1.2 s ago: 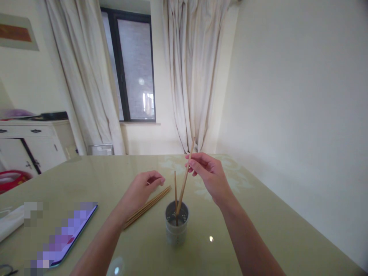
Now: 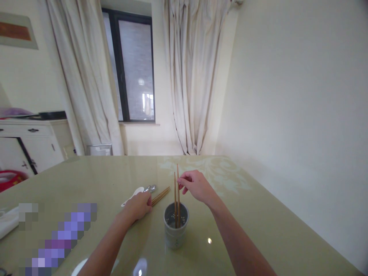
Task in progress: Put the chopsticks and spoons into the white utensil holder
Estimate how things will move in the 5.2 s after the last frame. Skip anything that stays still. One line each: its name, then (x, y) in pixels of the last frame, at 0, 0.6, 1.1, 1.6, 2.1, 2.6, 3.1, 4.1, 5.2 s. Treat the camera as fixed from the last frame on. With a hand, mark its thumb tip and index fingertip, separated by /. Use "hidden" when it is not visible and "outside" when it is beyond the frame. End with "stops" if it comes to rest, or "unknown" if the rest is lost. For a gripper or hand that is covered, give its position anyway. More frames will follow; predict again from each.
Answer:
wooden chopstick: hidden hidden (150, 204) (169, 177) (173, 177) (183, 176) (176, 194) (175, 198) (175, 198)
wooden chopstick: hidden hidden hidden hidden hidden hidden hidden (149, 203) (168, 177)
left hand: (147, 208)/(149, 206) (147, 208)/(149, 206) (148, 206)/(149, 206) (168, 181)/(167, 180) (174, 183)/(169, 182) (161, 177)/(161, 184) (144, 202)/(148, 201) (145, 208)/(147, 206) (169, 181)/(166, 182)
right hand: (178, 180)/(177, 186) (178, 184)/(178, 191) (179, 184)/(178, 192) (180, 171)/(177, 174) (182, 164)/(179, 163) (192, 158)/(189, 157) (177, 175)/(176, 180) (172, 180)/(174, 189) (179, 166)/(175, 163)

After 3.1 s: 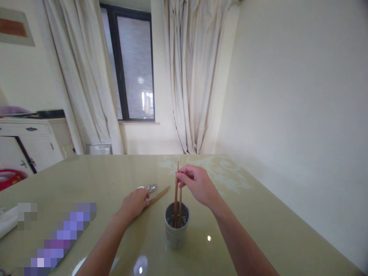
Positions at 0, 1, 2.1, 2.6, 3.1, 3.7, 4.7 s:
wooden chopstick: hidden (149, 203) (169, 177) (183, 180) (193, 182) (182, 195) (182, 197)
wooden chopstick: hidden hidden hidden (147, 204) (147, 204) (148, 202) (163, 174)
left hand: (145, 202)/(148, 201) (145, 207)/(148, 206) (170, 182)/(166, 182) (161, 182)/(161, 188) (144, 206)/(147, 203) (145, 201)/(147, 204) (161, 179)/(159, 179)
right hand: (177, 175)/(176, 180) (172, 180)/(174, 189) (180, 166)/(176, 163) (194, 159)/(190, 156) (195, 161)/(194, 163) (181, 175)/(182, 183) (183, 164)/(181, 170)

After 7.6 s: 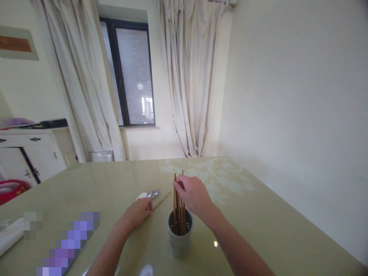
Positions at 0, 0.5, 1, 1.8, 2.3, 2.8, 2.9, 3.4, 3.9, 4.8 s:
wooden chopstick: (152, 210) (152, 210) (151, 210) (174, 183) (178, 181) (193, 188) (193, 190) (189, 200) (186, 201) hidden
small metal spoon: hidden hidden hidden hidden hidden (148, 199) (148, 199) (148, 209) (153, 197) (178, 188)
left hand: (146, 214)/(150, 211) (147, 214)/(150, 211) (145, 214)/(150, 211) (172, 186)/(169, 185) (174, 190)/(166, 190) (140, 209)/(143, 208) (139, 212)/(142, 210) (140, 213)/(144, 213) (148, 204)/(149, 206) (176, 195)/(173, 195)
right hand: (175, 183)/(177, 189) (182, 175)/(181, 176) (185, 172)/(179, 172) (179, 171)/(174, 169) (184, 166)/(180, 164) (194, 165)/(193, 166) (191, 169)/(191, 173) (184, 178)/(185, 186) (183, 180)/(187, 190) (187, 169)/(183, 173)

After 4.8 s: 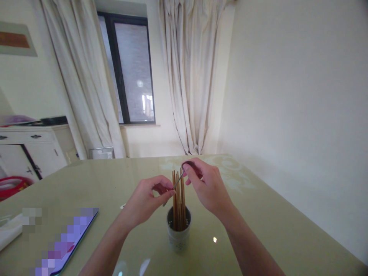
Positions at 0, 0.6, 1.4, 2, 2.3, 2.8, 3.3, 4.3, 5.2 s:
small metal spoon: (176, 185) (188, 189) (187, 200) stops
large metal spoon: (145, 195) (145, 195) (143, 202) (147, 188) (155, 183) (167, 195) (180, 189) (179, 207) (181, 209)
white ceramic spoon: (141, 193) (141, 193) (141, 193) hidden hidden hidden hidden (147, 181) (173, 189)
left hand: (174, 191)/(172, 191) (143, 200)/(144, 197) (140, 201)/(142, 203) (156, 185)/(154, 190) (164, 180)/(162, 181) (176, 190)/(175, 188) (152, 184)/(153, 186) (152, 181)/(147, 172) (177, 186)/(177, 184)
right hand: (185, 165)/(181, 169) (192, 165)/(191, 173) (187, 182)/(191, 195) (185, 187)/(191, 199) (183, 175)/(191, 187) (187, 165)/(184, 173) (194, 163)/(191, 169) (178, 193)/(179, 200) (178, 178)/(177, 180)

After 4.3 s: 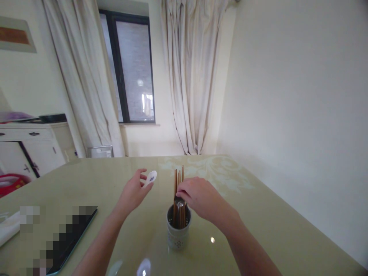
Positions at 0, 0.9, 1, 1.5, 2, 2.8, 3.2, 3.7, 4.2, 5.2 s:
white ceramic spoon: (148, 181) (175, 189) (178, 187) (173, 208) (172, 218) (252, 197) stops
white utensil holder: (179, 228) (179, 228) (179, 228) (179, 228) (179, 228) (179, 228) (180, 225) (185, 223) (223, 199) (236, 198)
left hand: (153, 181)/(147, 172) (179, 185)/(178, 184) (175, 182)/(176, 180) (164, 173)/(166, 175) (165, 175)/(168, 177) (155, 194)/(148, 182) (180, 225)/(169, 200) (188, 243)/(185, 210) (182, 246)/(173, 207) unknown
right hand: (179, 192)/(180, 200) (179, 177)/(178, 179) (182, 175)/(180, 178) (174, 196)/(174, 197) (170, 207)/(174, 208) (187, 210)/(190, 199) (189, 231)/(194, 198) (178, 238)/(186, 207) (218, 199)/(224, 187) (169, 265)/(169, 239)

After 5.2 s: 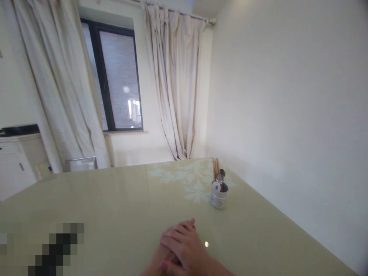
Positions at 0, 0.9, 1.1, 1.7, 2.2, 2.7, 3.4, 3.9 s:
white utensil holder: (219, 195) (219, 195) (219, 195) (203, 204) (172, 235) (168, 240) stops
bundle of wooden chopsticks: (216, 172) (216, 172) (216, 172) (216, 172) (216, 172) (216, 172) (166, 199) (167, 191)
right hand: (159, 269)/(159, 244) (224, 188)/(241, 180) (217, 190)/(233, 182) (199, 204)/(208, 187) (164, 251)/(175, 210) (188, 226)/(187, 200) (168, 183)/(166, 186) (167, 180)/(166, 178)

